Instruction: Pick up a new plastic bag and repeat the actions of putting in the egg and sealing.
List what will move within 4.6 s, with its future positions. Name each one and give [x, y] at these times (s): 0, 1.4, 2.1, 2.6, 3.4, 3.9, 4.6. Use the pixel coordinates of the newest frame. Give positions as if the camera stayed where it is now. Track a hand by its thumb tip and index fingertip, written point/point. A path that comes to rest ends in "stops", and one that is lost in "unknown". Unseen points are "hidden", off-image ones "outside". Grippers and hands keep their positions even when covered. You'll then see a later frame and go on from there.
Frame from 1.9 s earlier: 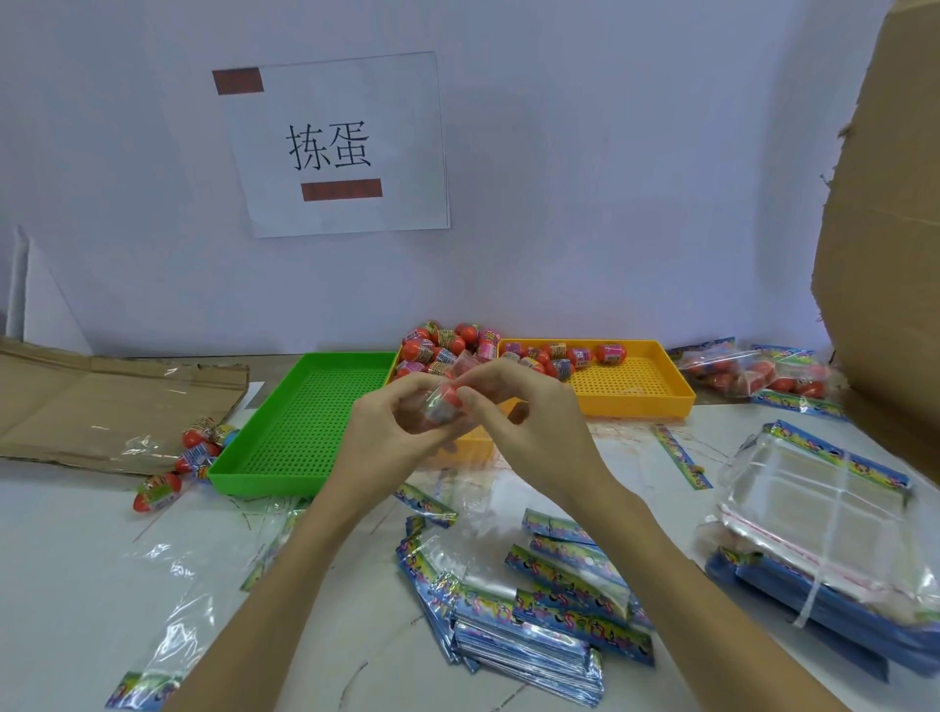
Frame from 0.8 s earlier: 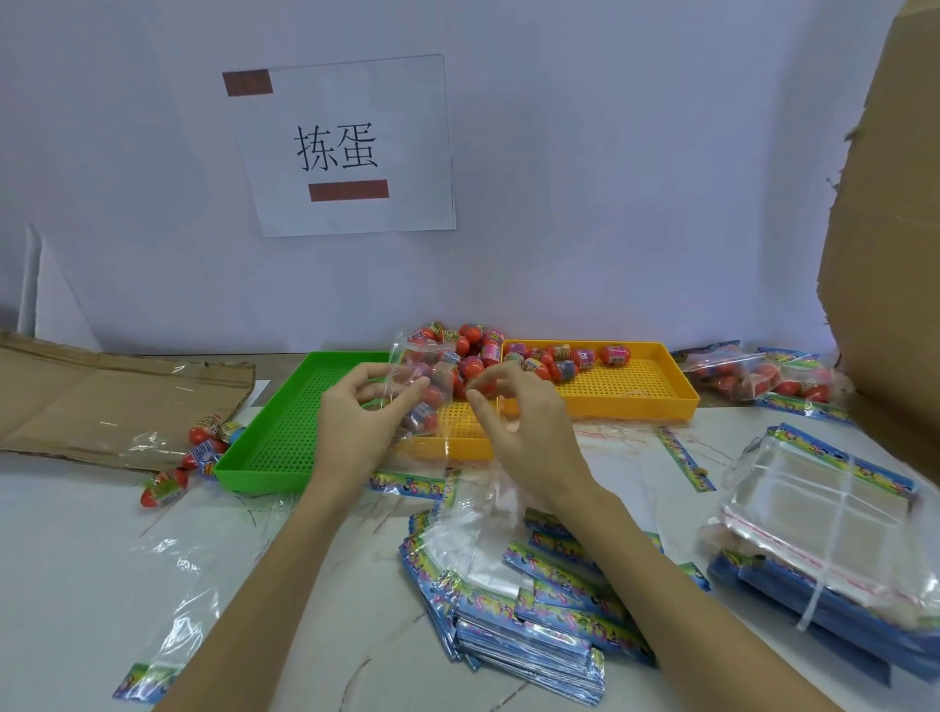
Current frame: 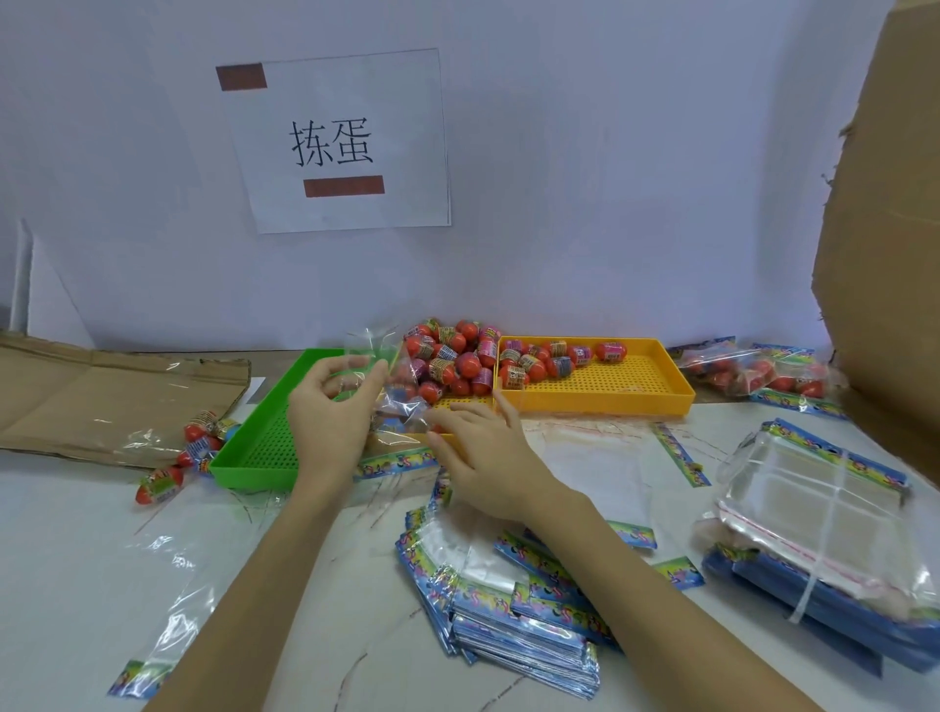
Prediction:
clear plastic bag with colorful header: [385, 404] [448, 451] [458, 442] [458, 447] [451, 454] [442, 452] [448, 398]
red wrapped toy egg: [347, 382] hidden [439, 447] [439, 450] [438, 449] [423, 450] [416, 400]
red toy egg with greenish wrapper: hidden [474, 371] [470, 375] [471, 381] [470, 428] [450, 455] [448, 416]
left hand: [385, 360]/[372, 358] [473, 410]/[459, 381] [468, 406]/[465, 379] [474, 418]/[464, 381] [473, 407]/[474, 382] [457, 377]/[459, 387] [464, 406]/[459, 376]
right hand: [432, 428]/[417, 417] [478, 384]/[466, 355] [484, 383]/[475, 360] [483, 388]/[470, 367] [486, 396]/[464, 394] [457, 428]/[455, 384] [483, 377]/[485, 338]

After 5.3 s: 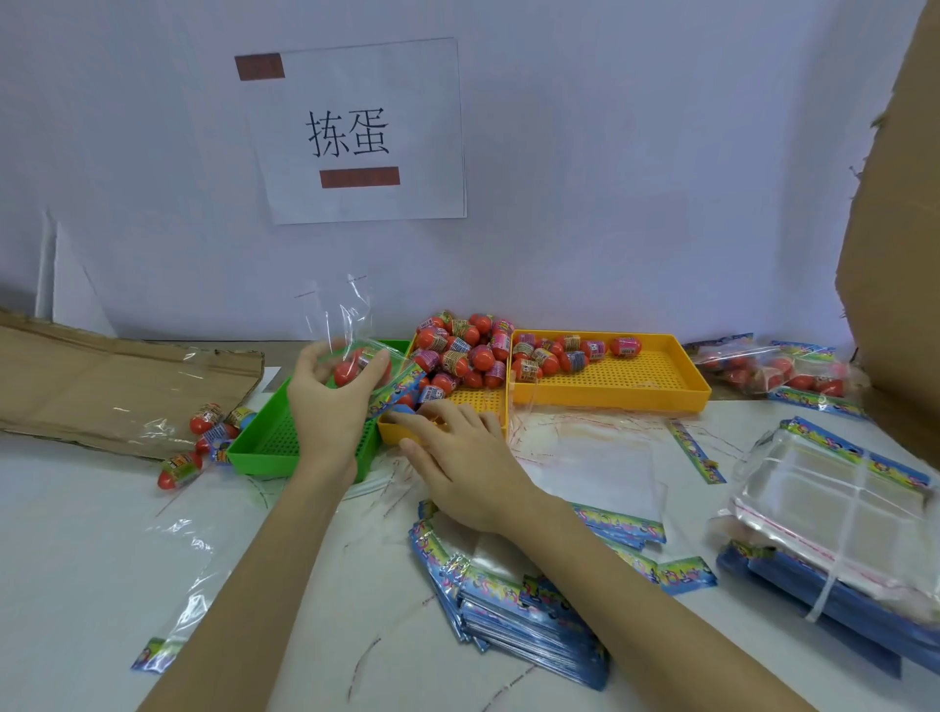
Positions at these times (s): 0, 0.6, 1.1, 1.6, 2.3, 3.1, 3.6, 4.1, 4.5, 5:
clear plastic bag with colorful header: [360, 352] [367, 357] [456, 393] [469, 398] [461, 421] [386, 379] [407, 386] [451, 400] [454, 395] [460, 397]
red wrapped toy egg: [350, 370] [359, 370] [441, 400] [451, 411] [453, 436] [380, 403] [395, 410] [435, 428] [444, 427] [444, 426]
red toy egg with greenish wrapper: [369, 361] [382, 364] [466, 400] [475, 411] [469, 445] [402, 393] [419, 401] [460, 426] [466, 422] [467, 423]
blue toy egg: [430, 395] [448, 414] [522, 328] [476, 368] [450, 392] [362, 357] [381, 364] [433, 379] [444, 378] [446, 379]
red toy egg with blue wrapper: hidden hidden hidden hidden hidden hidden hidden [502, 336] [479, 355] [501, 340]
left hand: [387, 354]/[350, 341] [400, 358]/[368, 342] [480, 423]/[467, 373] [487, 429]/[487, 376] [475, 388]/[478, 390] [380, 348]/[380, 355] [402, 356]/[399, 362] [460, 378]/[452, 366] [471, 382]/[465, 360] [469, 382]/[463, 360]
right hand: [408, 437]/[395, 410] [442, 421]/[432, 407] [537, 326]/[540, 310] [483, 363]/[488, 349] [500, 355]/[471, 372] [446, 412]/[441, 400] [459, 395]/[447, 377] [499, 352]/[511, 318] [482, 366]/[483, 330] [506, 356]/[508, 320]

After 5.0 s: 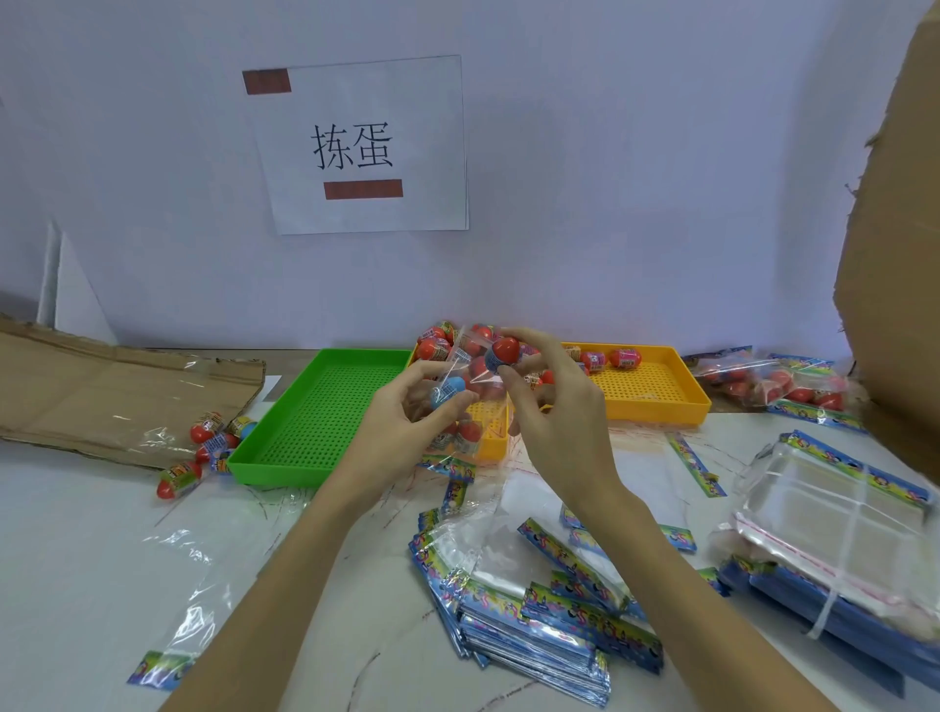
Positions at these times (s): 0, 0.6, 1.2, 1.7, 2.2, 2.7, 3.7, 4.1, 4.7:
clear plastic bag with colorful header: [461, 408] [459, 417] [464, 418] [454, 417] [471, 421] [471, 442] [472, 450] [482, 452] [489, 467]
red wrapped toy egg: [445, 437] [444, 440] [451, 445] [441, 446] [459, 451] [459, 474] [460, 482] [473, 479] [478, 494]
red toy egg with greenish wrapper: [468, 435] [467, 437] [473, 442] [471, 443] [490, 444] [491, 469] [492, 478] [504, 476] [509, 496]
blue toy egg: [448, 391] [452, 395] [450, 399] [440, 409] [452, 411] [449, 440] [450, 448] [466, 443] [480, 456]
red toy egg with blue wrapper: [502, 352] [491, 385] [478, 418] [467, 400] [483, 412] [475, 430] [479, 439] [496, 435] [506, 458]
left hand: [471, 394]/[465, 371] [471, 394]/[469, 371] [478, 401]/[472, 372] [445, 397]/[450, 372] [472, 407]/[463, 371] [462, 405]/[465, 377] [438, 402]/[448, 390] [448, 390]/[455, 393] [472, 401]/[486, 402]
right hand: [507, 368]/[510, 332] [488, 381]/[487, 368] [482, 397]/[477, 387] [484, 373]/[512, 348] [485, 389]/[490, 391] [477, 402]/[489, 413] [495, 394]/[493, 407] [514, 392]/[524, 389] [486, 398]/[487, 388]

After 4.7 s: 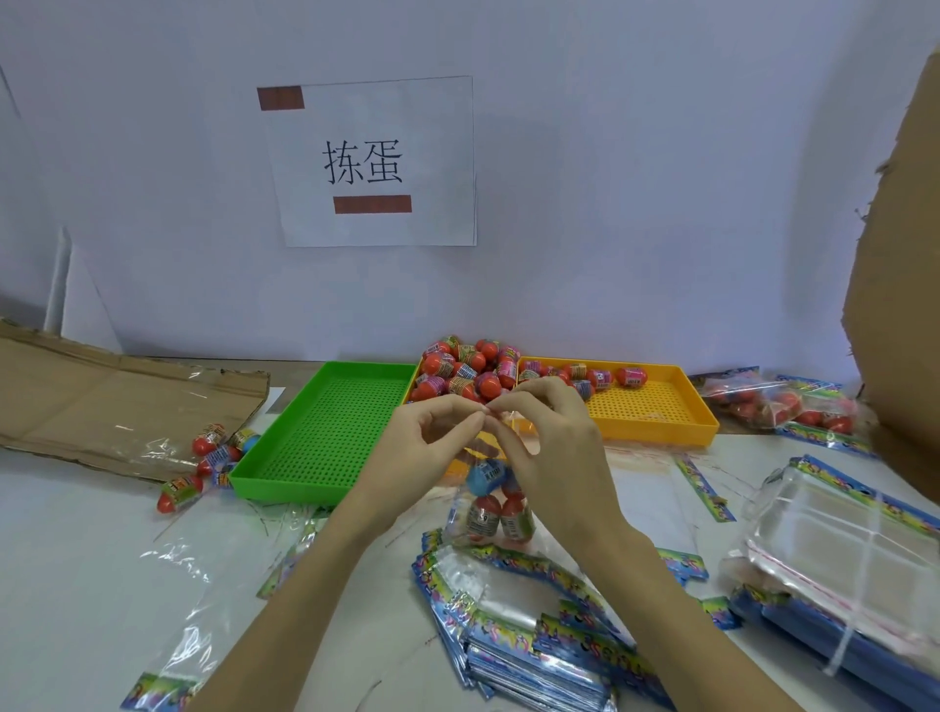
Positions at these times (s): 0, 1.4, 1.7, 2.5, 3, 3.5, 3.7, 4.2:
clear plastic bag with colorful header: [495, 487] [465, 450] [466, 452] [467, 452] [476, 459] [481, 451] [479, 450] [482, 464]
red wrapped toy egg: [483, 515] [447, 479] [450, 483] [451, 481] [458, 478] [466, 473] [461, 475] [470, 479]
red toy egg with greenish wrapper: [515, 518] [477, 482] [476, 486] [479, 483] [487, 486] [496, 477] stops
blue toy egg: [486, 476] [447, 447] [450, 450] [451, 446] [463, 443] [469, 436] [462, 438] [471, 446]
red toy egg with blue wrapper: [513, 479] [479, 443] [481, 448] [482, 443] [494, 444] [499, 435] [495, 438] [501, 445]
left hand: [479, 419]/[493, 421] [424, 400]/[440, 398] [429, 403]/[444, 401] [428, 398]/[442, 394] [458, 416]/[462, 401] [447, 405]/[451, 402] [440, 407]/[445, 396] [437, 428]/[448, 411]
right hand: [494, 417]/[494, 406] [594, 391]/[594, 401] [530, 428]/[533, 420] [506, 408]/[500, 413] [517, 416]/[508, 420] [526, 409]/[517, 400] [521, 420]/[513, 405] [532, 429]/[517, 421]

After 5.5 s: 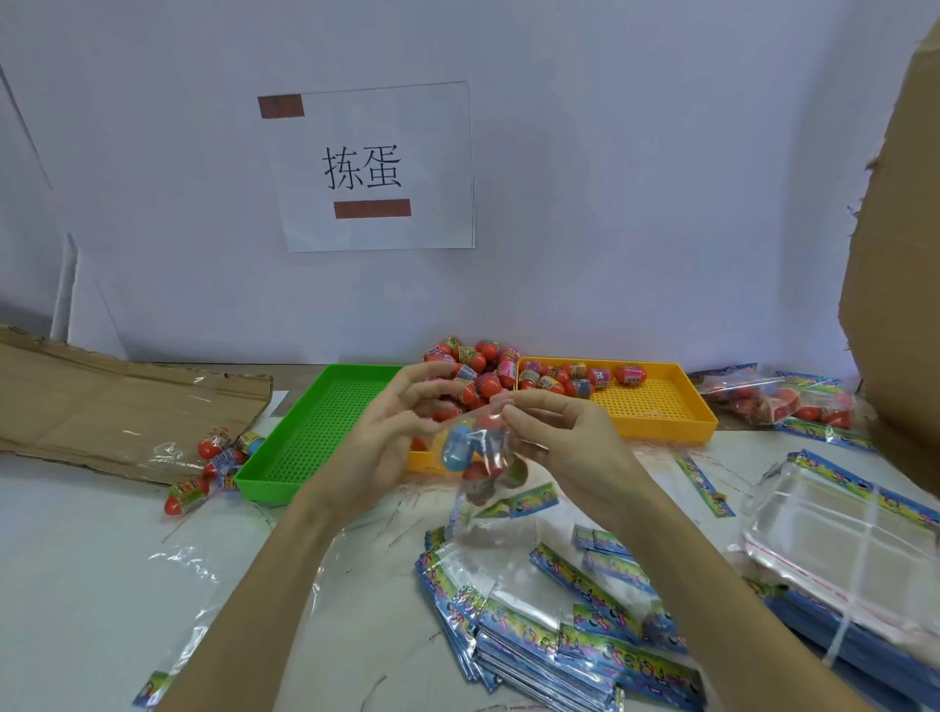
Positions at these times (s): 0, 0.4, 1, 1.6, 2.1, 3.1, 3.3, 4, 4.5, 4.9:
clear plastic bag with colorful header: [489, 460] [471, 448] [476, 443] [470, 412] [484, 400] [647, 345] [827, 373] stops
blue toy egg: [458, 448] [445, 460] [459, 461] [451, 430] [463, 421] [621, 333] [825, 375] stops
clear plastic bag with colorful header: hidden hidden hidden hidden hidden hidden hidden [546, 542] [487, 414] [507, 404]
left hand: [441, 426]/[455, 371] [470, 417]/[464, 412] [468, 416]/[460, 416] [441, 376]/[462, 392] [479, 416]/[478, 387] [483, 421]/[485, 397] [517, 454]/[523, 432] [563, 513]/[556, 515] [433, 400]/[454, 409] [490, 415]/[470, 398]
right hand: [503, 411]/[490, 400] [492, 415]/[492, 412] [510, 399]/[507, 401] [505, 406]/[512, 442] [521, 391]/[534, 431] [645, 352]/[625, 351] [637, 373]/[673, 377] [596, 405]/[570, 397] [539, 421]/[534, 413] [549, 406]/[562, 364]

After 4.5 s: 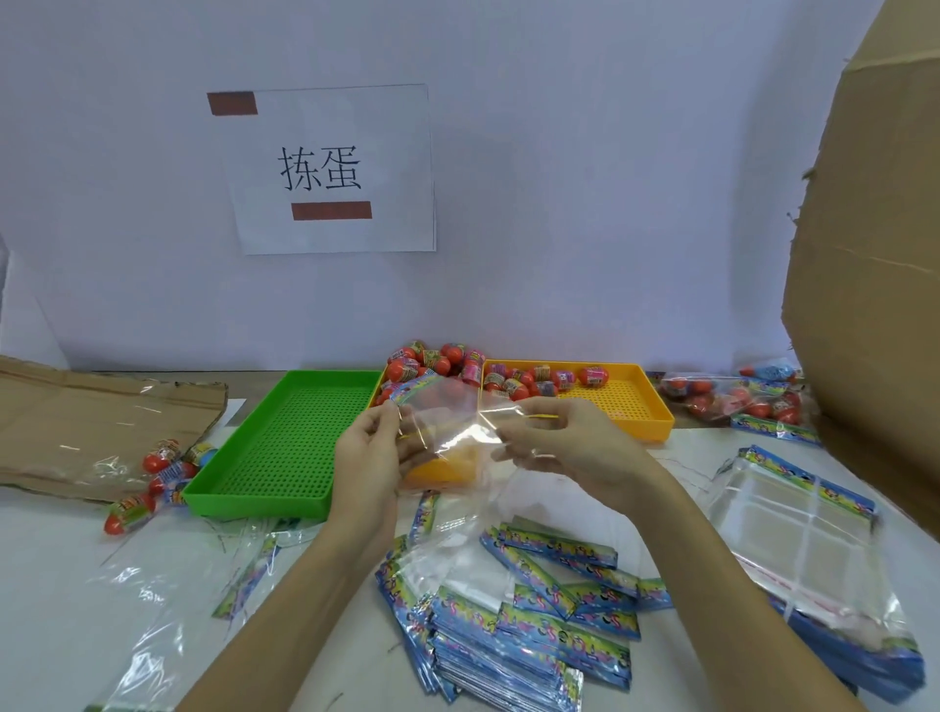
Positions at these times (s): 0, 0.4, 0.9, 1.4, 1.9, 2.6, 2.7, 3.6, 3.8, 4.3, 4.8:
clear plastic bag with colorful header: [448, 418] [468, 408] [442, 398] [445, 399] [469, 393] [453, 438] [453, 440] [452, 441] [445, 451] [364, 421] [327, 419]
left hand: [393, 406]/[415, 414] [450, 420]/[432, 403] [408, 395]/[402, 405] [420, 394]/[408, 402] [475, 454]/[451, 403] [453, 439]/[451, 439] [453, 440]/[451, 435] [481, 465]/[445, 374] [480, 471]/[461, 397] [374, 399]/[372, 393] [337, 387]/[331, 388]
right hand: [499, 425]/[495, 417] [509, 409]/[523, 367] [504, 401]/[500, 374] [471, 406]/[475, 403] [486, 389]/[496, 399] [487, 407]/[485, 404] [481, 415]/[476, 408] [466, 415]/[458, 408] [446, 430]/[430, 453] [480, 409]/[460, 422] [378, 467]/[370, 444]

